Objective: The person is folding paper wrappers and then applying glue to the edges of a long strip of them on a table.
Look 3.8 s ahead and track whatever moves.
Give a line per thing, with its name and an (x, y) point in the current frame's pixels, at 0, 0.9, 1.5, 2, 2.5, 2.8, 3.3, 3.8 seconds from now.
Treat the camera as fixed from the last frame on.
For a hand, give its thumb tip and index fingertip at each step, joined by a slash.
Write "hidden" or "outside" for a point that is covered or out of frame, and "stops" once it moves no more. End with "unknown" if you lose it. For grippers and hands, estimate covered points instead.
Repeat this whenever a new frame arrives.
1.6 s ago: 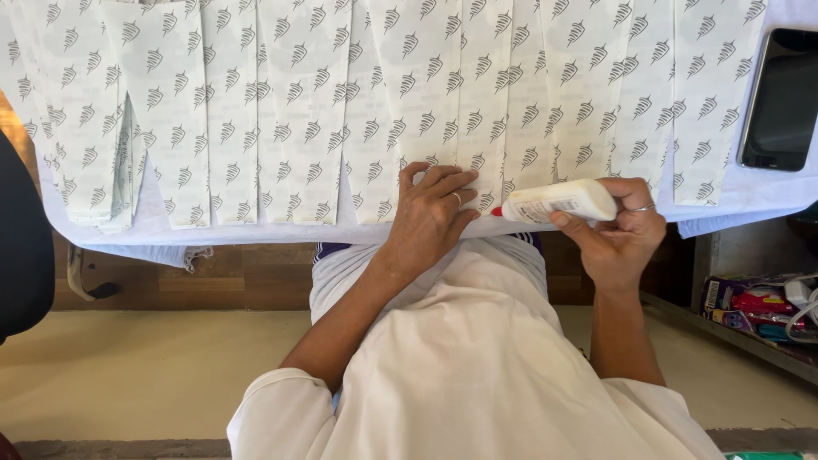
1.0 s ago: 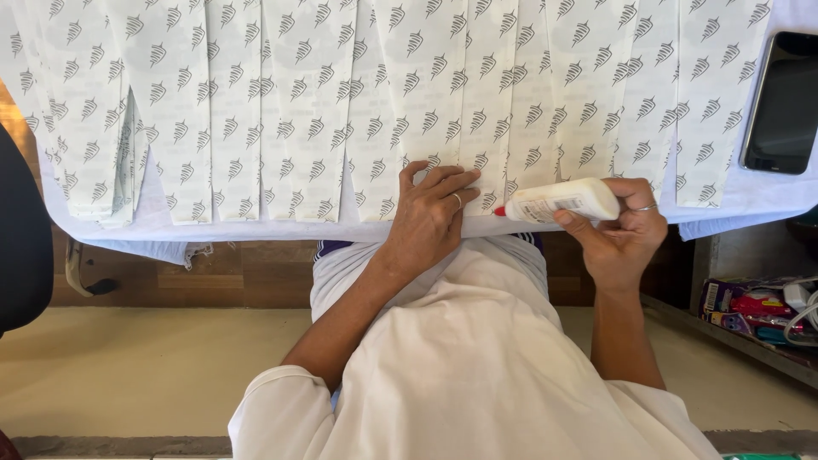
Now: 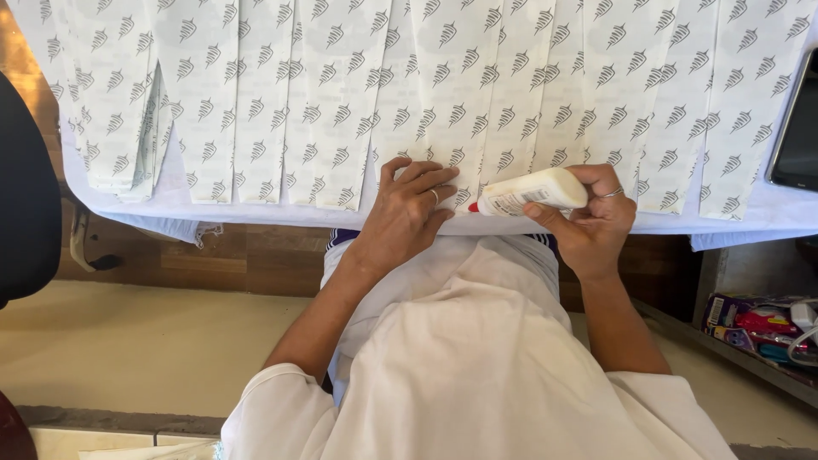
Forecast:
white glue bottle with red tip: (532, 193) (532, 195) (532, 197) (518, 193) (484, 187) (452, 192) (471, 191) (436, 193)
left hand: (450, 208)/(454, 192) (448, 203)/(452, 191) (435, 191)/(450, 193) (432, 189)/(448, 192) (389, 206)/(389, 193) (388, 224)/(386, 192) (392, 220)/(386, 191) (381, 198)/(386, 190)
right hand: (529, 204)/(564, 178) (535, 205)/(570, 179) (535, 206)/(568, 181) (521, 203)/(553, 177) (492, 197)/(523, 168) (455, 204)/(479, 177) (477, 201)/(504, 172) (439, 203)/(462, 177)

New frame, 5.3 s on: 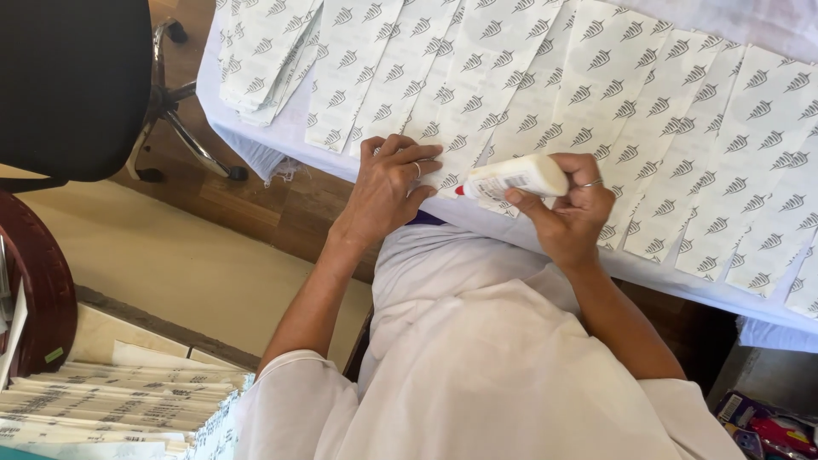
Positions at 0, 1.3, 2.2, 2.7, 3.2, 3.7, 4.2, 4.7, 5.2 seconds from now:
white glue bottle with red tip: (515, 179) (473, 171) (600, 171) (510, 162) (471, 159) (467, 160) (440, 150) (473, 163) (473, 165)
left hand: (432, 191)/(439, 169) (417, 172)/(436, 172) (446, 151)/(454, 132) (409, 174)/(407, 161) (401, 193)/(404, 164) (401, 190)/(403, 163) (402, 188)/(401, 164) (409, 169)/(403, 160) (389, 161)/(402, 158)
right hand: (513, 188)/(547, 166) (473, 180)/(501, 159) (609, 175)/(652, 168) (513, 171)/(552, 149) (469, 169)/(496, 144) (465, 169)/(493, 142) (437, 159)/(464, 135) (474, 170)/(504, 147) (475, 174)/(504, 149)

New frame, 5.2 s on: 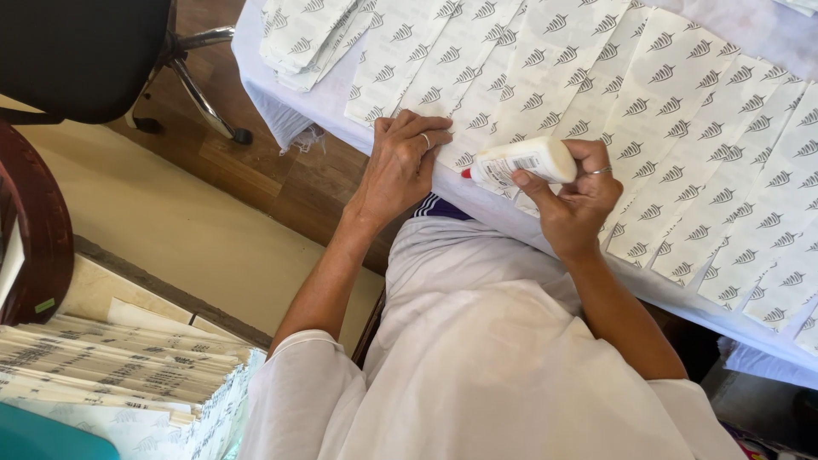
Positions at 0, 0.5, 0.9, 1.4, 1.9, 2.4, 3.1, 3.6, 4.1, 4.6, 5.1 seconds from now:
white glue bottle with red tip: (523, 162) (501, 144) (531, 144) (449, 116) (480, 122) (446, 116) (451, 106) (413, 90) (378, 82) (402, 93) (400, 92)
left hand: (436, 146)/(451, 145) (430, 150)/(450, 144) (400, 125)/(400, 118) (387, 152)/(398, 126) (392, 146)/(398, 124) (391, 136)/(397, 125) (373, 124)/(396, 124) (344, 117)/(350, 97) (334, 132)/(347, 96) (349, 117)/(351, 99) (333, 118)/(351, 96)
right hand: (524, 172)/(558, 150) (498, 155)/(532, 133) (537, 155)/(573, 134) (445, 124)/(477, 103) (476, 131)/(508, 110) (442, 124)/(471, 103) (448, 116)/(477, 91) (405, 99)/(436, 75) (370, 90)/(398, 71) (394, 102)/(424, 82) (391, 101)/(419, 80)

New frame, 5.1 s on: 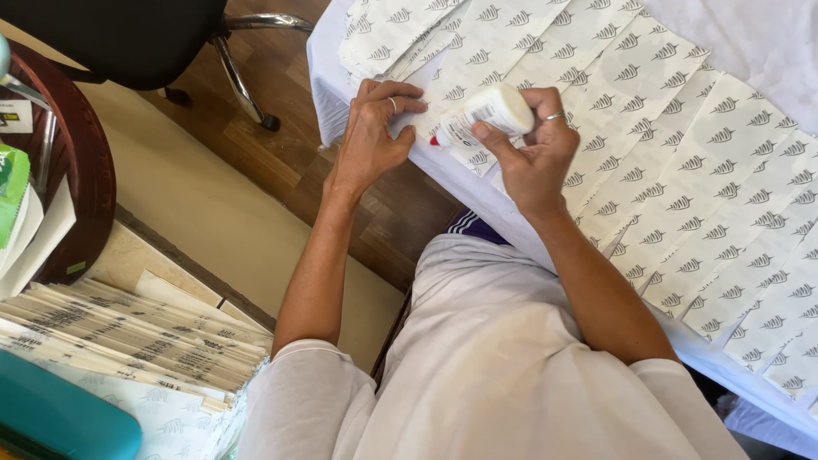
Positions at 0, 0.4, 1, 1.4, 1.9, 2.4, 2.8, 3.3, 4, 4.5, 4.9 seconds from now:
white glue bottle with red tip: (484, 116) (465, 97) outside outside outside stops
left hand: (403, 128)/(425, 110) (397, 116)/(423, 113) (432, 106)/(446, 92) (577, 136)/(569, 141) outside outside outside outside outside outside (816, 407)/outside
right hand: (475, 123)/(506, 108) (457, 107)/(487, 90) outside outside outside outside outside outside outside outside outside

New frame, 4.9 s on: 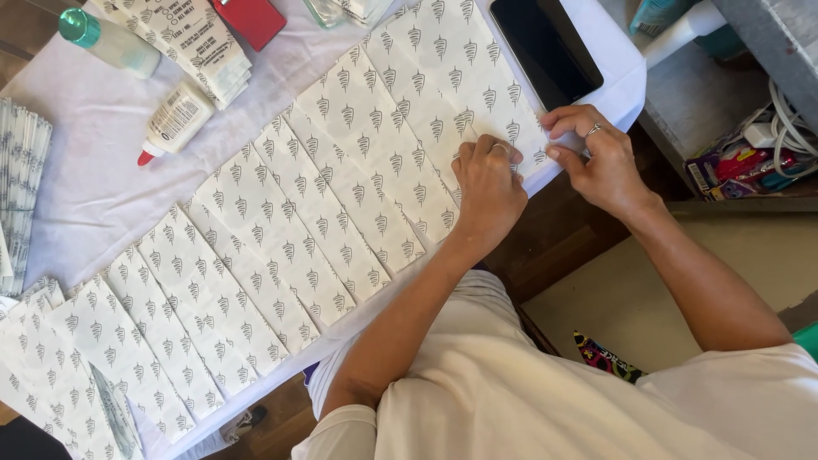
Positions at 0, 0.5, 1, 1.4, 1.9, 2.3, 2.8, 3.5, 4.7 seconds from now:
white patterned paper wrapper: (429, 102) (429, 102) (429, 102) (429, 102) (429, 102) (431, 117) stops
left hand: (515, 176)/(516, 170) (517, 172)/(510, 164) (524, 168)/(509, 158) (518, 173)/(509, 161) (488, 187)/(489, 175) (471, 210)/(472, 199) (472, 210)/(470, 206) (478, 219)/(476, 216) (466, 216)/(473, 203)
right hand: (549, 147)/(552, 140) (540, 147)/(545, 135) (541, 146)/(545, 137) (538, 147)/(539, 137) (541, 147)/(536, 146) (493, 195)/(489, 186) (494, 192)/(489, 186) (503, 199)/(502, 198) (498, 187)/(495, 183)

